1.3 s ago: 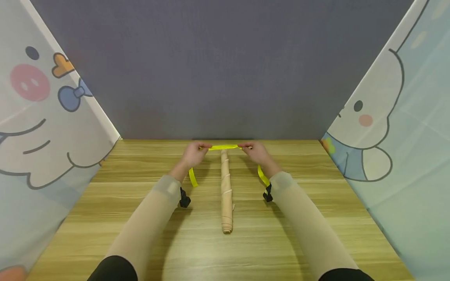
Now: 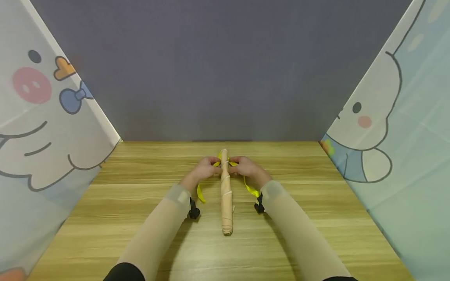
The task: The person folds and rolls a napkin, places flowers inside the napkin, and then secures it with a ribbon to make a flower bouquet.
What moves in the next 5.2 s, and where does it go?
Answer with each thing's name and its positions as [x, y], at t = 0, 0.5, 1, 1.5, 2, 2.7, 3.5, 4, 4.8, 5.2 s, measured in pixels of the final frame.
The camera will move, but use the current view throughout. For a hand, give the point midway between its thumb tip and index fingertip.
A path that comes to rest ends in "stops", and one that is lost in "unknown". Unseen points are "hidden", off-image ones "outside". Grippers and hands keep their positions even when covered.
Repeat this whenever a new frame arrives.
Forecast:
yellow ribbon: [231, 164] [232, 165] [220, 162] [220, 164] [220, 167] [219, 180] [218, 182] [217, 192] stops
left hand: [220, 166] [220, 169] [221, 171] [222, 178] [222, 182] [223, 187] [222, 194] [221, 201] stops
right hand: [226, 167] [226, 171] [226, 173] [226, 178] [227, 184] [226, 187] [226, 197] [228, 203] stops

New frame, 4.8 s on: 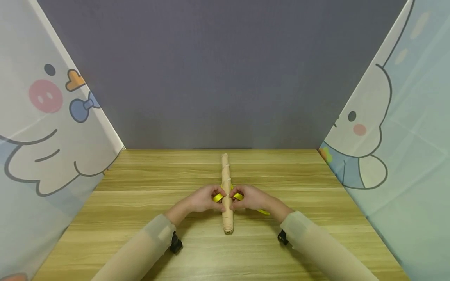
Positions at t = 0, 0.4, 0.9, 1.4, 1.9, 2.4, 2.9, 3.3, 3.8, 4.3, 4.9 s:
left hand: [224, 208] [224, 208] [223, 210] [204, 190] [198, 190] [196, 190] [194, 190] [189, 192] [181, 193] [174, 192] [181, 177]
right hand: [229, 207] [230, 210] [232, 212] [247, 191] [256, 189] [258, 190] [262, 190] [275, 192] [286, 190] [291, 190] [288, 181]

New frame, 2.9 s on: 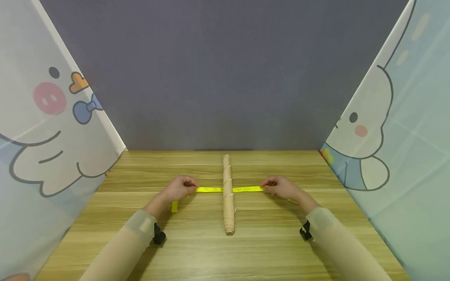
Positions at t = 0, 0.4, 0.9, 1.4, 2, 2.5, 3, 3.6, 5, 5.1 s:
yellow ribbon: [221, 190] [222, 190] [222, 191] [222, 191] [222, 189] [222, 188] [222, 187] [224, 184] [227, 181] [228, 181]
left hand: [195, 191] [190, 193] [182, 194] [175, 192] [182, 178] [195, 166] [206, 159] [222, 160] [226, 163] [226, 163]
right hand: [263, 191] [276, 193] [287, 191] [292, 191] [289, 183] [272, 167] [260, 158] [240, 161] [228, 163] [228, 163]

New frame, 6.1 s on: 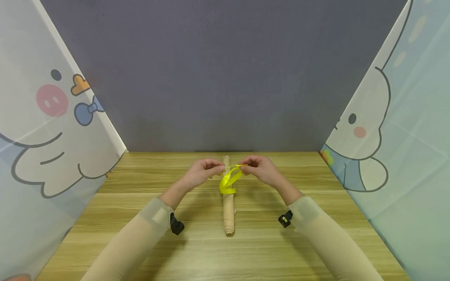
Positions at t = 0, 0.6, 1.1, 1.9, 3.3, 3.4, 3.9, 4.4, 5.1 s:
left hand: [223, 170] [222, 173] [217, 172] [199, 176] [204, 161] [207, 161] [216, 165] [219, 166] [227, 185]
right hand: [240, 168] [238, 166] [243, 169] [259, 175] [253, 164] [252, 164] [251, 163] [246, 159] [244, 158]

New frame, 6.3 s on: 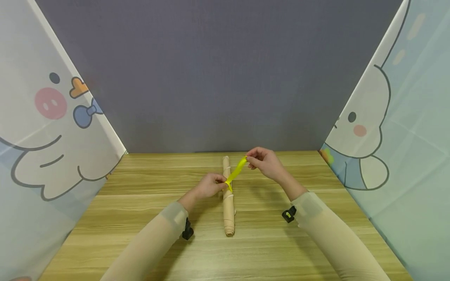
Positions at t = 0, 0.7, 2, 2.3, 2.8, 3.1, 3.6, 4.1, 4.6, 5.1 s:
left hand: [227, 189] [225, 190] [220, 189] [222, 191] [215, 186] [206, 189] [195, 191] [190, 192] stops
right hand: [247, 159] [248, 160] [260, 167] [260, 167] [262, 168] [266, 172] [269, 182] [270, 187] stops

